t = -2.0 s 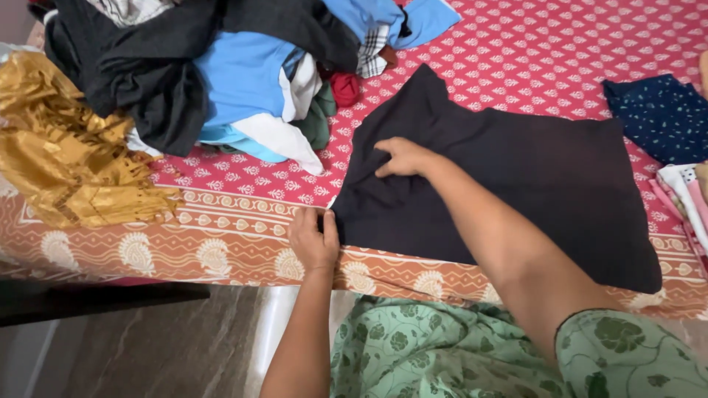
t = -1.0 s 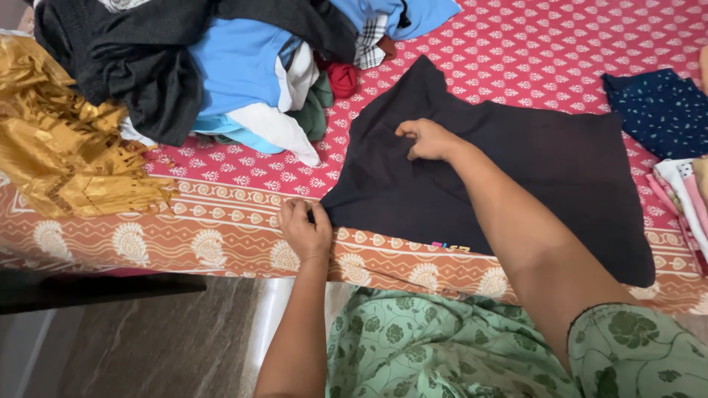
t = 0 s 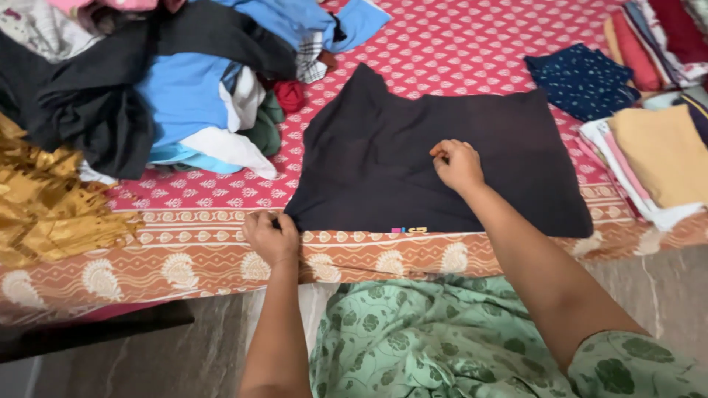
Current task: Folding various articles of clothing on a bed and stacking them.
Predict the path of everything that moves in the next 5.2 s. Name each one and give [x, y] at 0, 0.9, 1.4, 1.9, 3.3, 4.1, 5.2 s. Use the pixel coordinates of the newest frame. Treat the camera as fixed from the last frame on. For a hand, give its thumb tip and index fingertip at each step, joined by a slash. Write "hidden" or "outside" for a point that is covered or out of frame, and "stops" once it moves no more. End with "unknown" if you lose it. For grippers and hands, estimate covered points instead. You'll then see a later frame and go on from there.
black printed T-shirt: [431, 164] [438, 166] [442, 165] [444, 164] [445, 165] [452, 167] [455, 165]
left hand: [281, 215]/[277, 217] [401, 210]/[391, 181] [390, 202]/[370, 174] [369, 179]/[354, 166] [310, 213]/[318, 205] [323, 208]/[317, 209] [327, 203]/[319, 191]
right hand: [438, 159]/[435, 154] [547, 157]/[556, 145] [461, 204]/[475, 174] [451, 200]/[470, 171] [431, 201]/[438, 184] [386, 207]/[385, 195] [399, 208]/[395, 196]

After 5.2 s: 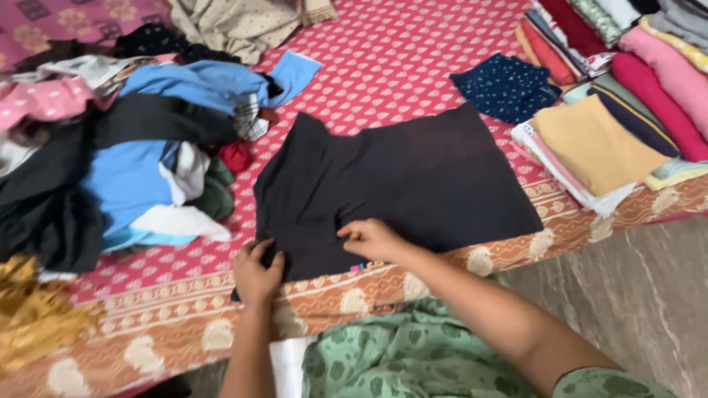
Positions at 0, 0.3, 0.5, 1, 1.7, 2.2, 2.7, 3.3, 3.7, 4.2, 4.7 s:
black printed T-shirt: [393, 190] [382, 198] [393, 202] [397, 197] [382, 212] [387, 210] [380, 210] [388, 213] [389, 210] [397, 206] [404, 205]
left hand: [278, 251]/[269, 241] [275, 181]/[266, 185] [291, 153]/[274, 152] [293, 140]/[290, 145] [295, 241]/[290, 232] [307, 242]/[301, 237] [303, 250]/[295, 246] [304, 262]/[297, 252] [299, 238]/[292, 240] [292, 224]/[282, 220] [256, 187]/[252, 197]
right hand: [348, 242]/[344, 230] [431, 138]/[429, 132] [458, 119]/[457, 104] [465, 117]/[468, 106] [502, 191]/[503, 185] [513, 186]/[513, 182] [514, 188]/[510, 183] [451, 164]/[475, 145] [349, 254]/[332, 226] [345, 211]/[352, 217] [344, 211]/[348, 212]

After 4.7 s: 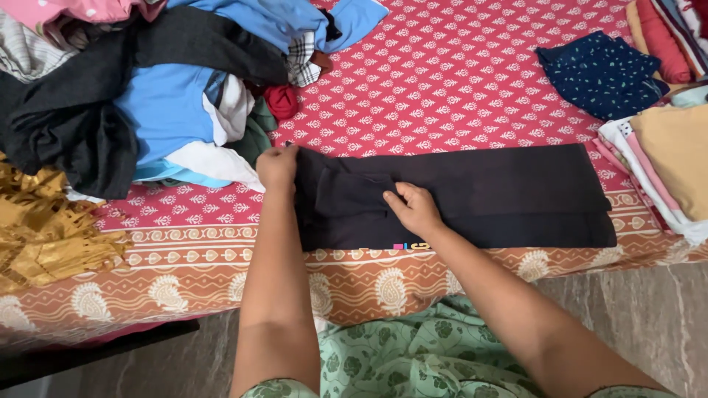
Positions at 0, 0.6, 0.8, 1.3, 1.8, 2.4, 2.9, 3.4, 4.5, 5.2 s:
black printed T-shirt: [451, 197] [450, 197] [451, 197] [451, 197] [458, 200] [443, 201] [442, 200] [415, 214] [355, 208] [363, 211]
left hand: [292, 146]/[286, 157] [286, 163]/[283, 152] [292, 158]/[286, 152] [324, 180]/[317, 179] [321, 188]/[310, 186] [389, 208]/[369, 181] [422, 222]/[405, 188] [350, 190]/[350, 182] [297, 234]/[291, 198] [360, 234]/[343, 208]
right hand: [386, 193]/[389, 194] [387, 193]/[399, 197] [387, 194]/[398, 197] [390, 185]/[407, 192] [403, 185]/[416, 183] [567, 187]/[587, 176] [589, 187]/[597, 194] [456, 161]/[470, 114] [421, 210]/[429, 206] [418, 218]/[435, 184]

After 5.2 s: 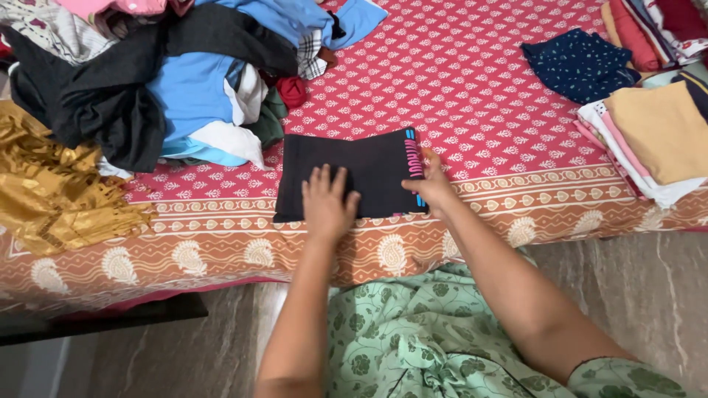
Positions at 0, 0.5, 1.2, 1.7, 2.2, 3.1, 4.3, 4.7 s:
black printed T-shirt: [354, 175] [434, 175] [435, 175] [418, 184] [421, 184] [426, 176] [438, 191] [435, 191]
left hand: [351, 193]/[336, 169] [452, 220]/[434, 184] [381, 173]/[399, 182] [390, 187]/[387, 181] [382, 183]/[379, 168] [386, 183]/[385, 177] [412, 180]/[387, 178] [405, 173]/[393, 176]
right hand: [404, 182]/[420, 153] [495, 183]/[502, 142] [402, 212]/[396, 162] [394, 187]/[402, 154] [394, 189]/[402, 159] [442, 168]/[449, 160] [451, 172]/[455, 151] [470, 179]/[479, 180]

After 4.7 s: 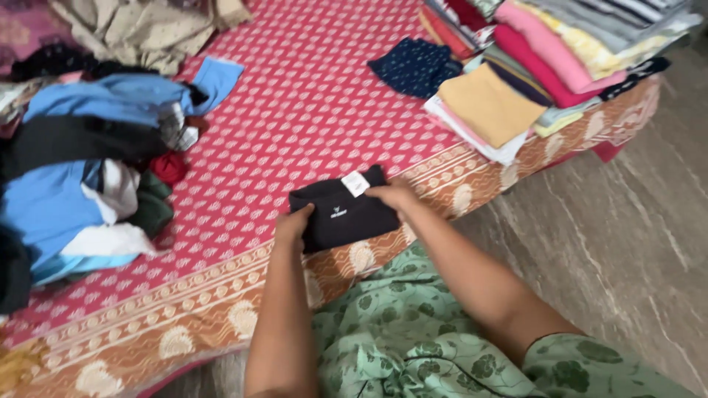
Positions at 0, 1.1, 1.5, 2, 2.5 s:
black printed T-shirt: [343, 210] [454, 88] outside outside outside
left hand: [310, 203]/[302, 209] [418, 69]/[421, 69] [409, 64]/[408, 65] [404, 87]/[406, 87] [409, 82]/[408, 83]
right hand: [368, 189]/[378, 187] [497, 72]/[481, 68] outside outside outside

